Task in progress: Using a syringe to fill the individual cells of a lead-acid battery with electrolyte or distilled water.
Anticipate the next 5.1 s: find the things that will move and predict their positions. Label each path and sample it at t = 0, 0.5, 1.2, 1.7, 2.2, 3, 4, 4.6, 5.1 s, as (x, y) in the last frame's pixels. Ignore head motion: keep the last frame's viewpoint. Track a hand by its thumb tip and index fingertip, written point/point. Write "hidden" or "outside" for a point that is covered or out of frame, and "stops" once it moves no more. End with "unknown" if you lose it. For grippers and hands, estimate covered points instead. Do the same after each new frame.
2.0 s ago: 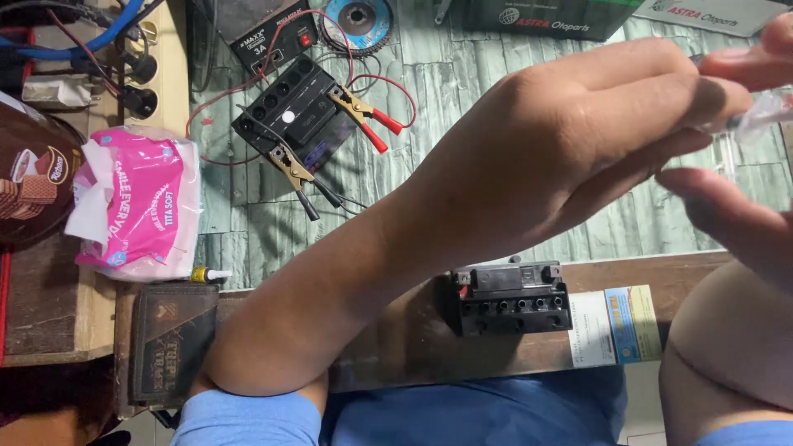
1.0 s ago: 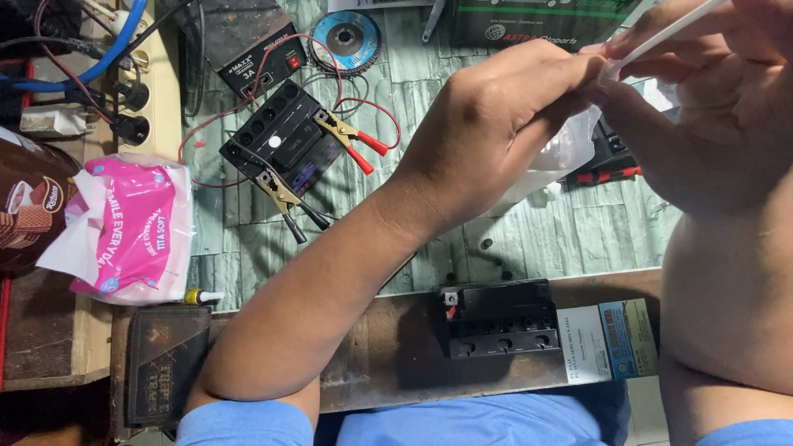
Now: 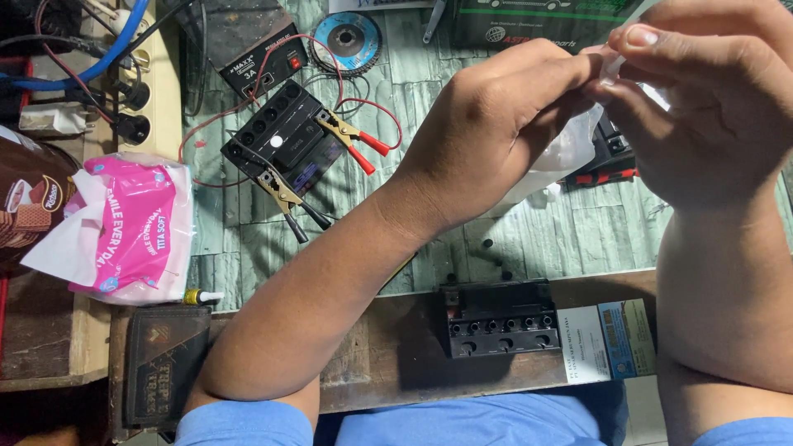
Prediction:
thin clear syringe with white plunger: (602, 76) (608, 77) (742, 291) (686, 353) (666, 343) (611, 323) stops
left hand: (590, 93)/(594, 90) (598, 100)/(599, 89) (695, 267)/(737, 273) (660, 364)/(678, 360) (641, 346)/(633, 342) (604, 340)/(617, 329) stops
right hand: (597, 81)/(642, 37) (600, 72)/(630, 56) (773, 304)/(764, 250) (722, 364)/(738, 348) (688, 345)/(717, 338) (631, 331)/(657, 320) (666, 321)/(681, 323) (675, 319)/(699, 328) (694, 322)/(725, 331)

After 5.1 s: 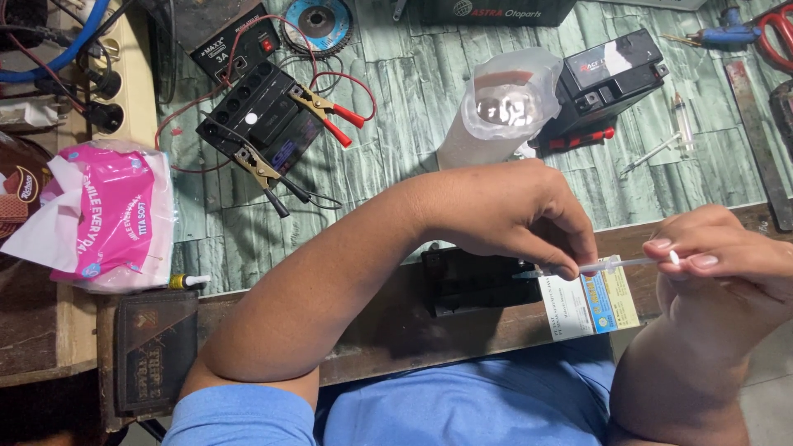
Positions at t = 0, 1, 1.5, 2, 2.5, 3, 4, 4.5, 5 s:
right hand: (663, 262)/(691, 266) (688, 260)/(723, 265) (709, 258)/(737, 268) (725, 249)/(754, 253) (674, 253)/(725, 249) (639, 260)/(683, 253) (637, 273)/(658, 263) (678, 254)/(699, 261) (720, 250)/(741, 258)

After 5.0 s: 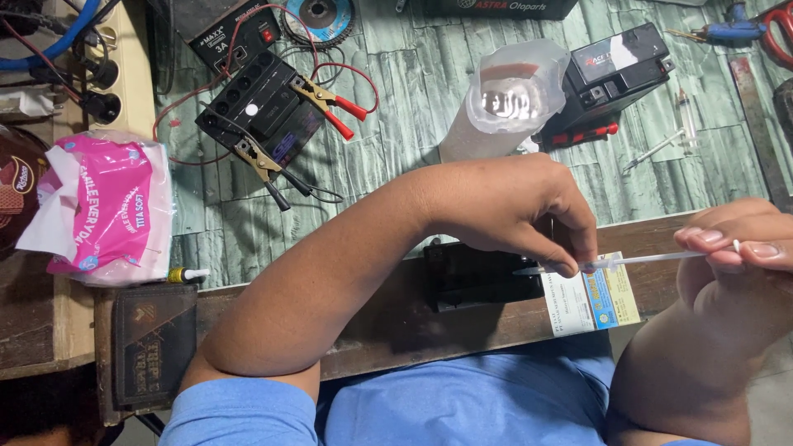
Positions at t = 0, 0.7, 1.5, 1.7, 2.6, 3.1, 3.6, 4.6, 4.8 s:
thin clear syringe with white plunger: (593, 264) (594, 264) (597, 265) (596, 265) (617, 267) (718, 197) (622, 30) (604, 6) (604, 6)
left hand: (574, 277)/(586, 269) (573, 276)/(584, 271) (570, 278)/(581, 274) (569, 278)/(581, 273) (594, 285)/(604, 274) (656, 210)/(681, 181) outside (567, 7)/outside (565, 7)/outside
right hand: (724, 246)/(745, 254) (756, 250)/(768, 248) (753, 264)/(767, 263) (744, 259)/(766, 251) (601, 268)/(714, 262) (726, 193)/(710, 197) (616, 31)/outside (617, 20)/outside (615, 19)/outside

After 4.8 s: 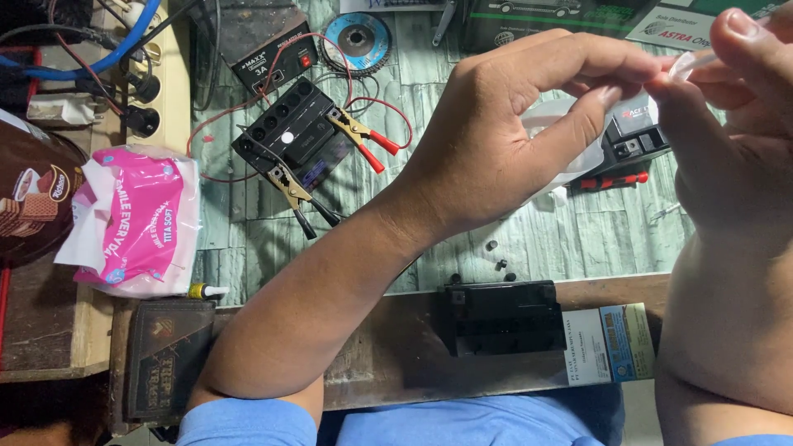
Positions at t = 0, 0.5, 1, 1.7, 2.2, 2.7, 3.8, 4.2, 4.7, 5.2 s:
thin clear syringe with white plunger: (657, 82) (658, 87) (708, 248) (635, 330) (611, 327) stops
left hand: (622, 90)/(657, 71) (612, 93)/(648, 74) (693, 267)/(688, 247) (617, 332)/(630, 297) (593, 324)/(607, 304) (583, 321)/(604, 309) (598, 329)/(602, 309) (598, 324)/(600, 309) (590, 322)/(598, 306) (588, 322)/(597, 304)
right hand: (660, 85)/(728, 32) (661, 84)/(704, 51) (746, 238)/(771, 254) (640, 322)/(683, 327) (625, 332)/(645, 326) (639, 332)/(644, 326) (638, 339)/(655, 339) (645, 338)/(665, 346) (668, 336)/(695, 348) (691, 335)/(719, 353)

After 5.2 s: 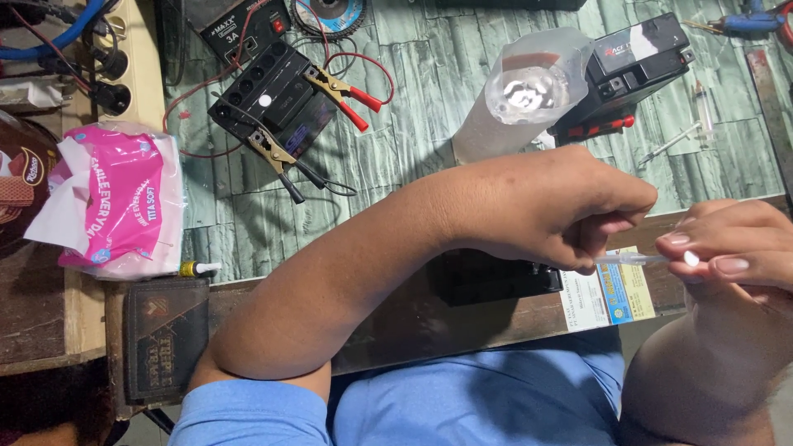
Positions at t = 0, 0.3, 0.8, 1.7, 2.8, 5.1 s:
thin clear syringe with white plunger: (606, 259) (606, 259) (606, 259) (606, 260) (605, 262) (679, 74)
left hand: (584, 254)/(591, 231) (585, 256)/(590, 230) (585, 256)/(590, 230) (579, 257)/(587, 233) (574, 260)/(580, 235) (661, 121)/(686, 57)
right hand: (685, 261)/(713, 273) (693, 254)/(723, 273) (712, 255)/(738, 268) (740, 265)/(726, 259) (770, 258)/(749, 240) (690, 81)/outside

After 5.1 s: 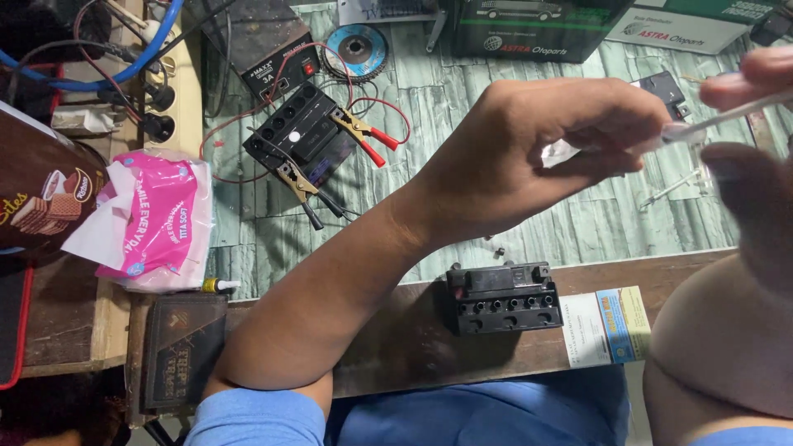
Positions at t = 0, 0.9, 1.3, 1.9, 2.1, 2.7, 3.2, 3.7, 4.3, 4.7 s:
thin clear syringe with white plunger: (657, 140) (612, 59) (611, 59) (610, 60) (656, 81) (565, 254) (512, 284) (500, 284) (497, 288) (503, 295)
left hand: (644, 177)/(660, 128) (596, 97)/(604, 58) (596, 93)/(611, 55) (601, 95)/(611, 58) (634, 116)/(652, 72) (559, 278)/(569, 237) (506, 301)/(497, 272) (499, 305)/(490, 271) (499, 307)/(499, 278) (498, 309)/(506, 284)
right hand: (675, 139)/(736, 59) (591, 67)/outside (599, 60)/(681, 23) (606, 65)/(646, 46) (650, 90)/(700, 64) (597, 259)/(597, 244) (530, 292)/(547, 272) (519, 287)/(528, 272) (517, 294)/(515, 288) (521, 300)/(520, 306)

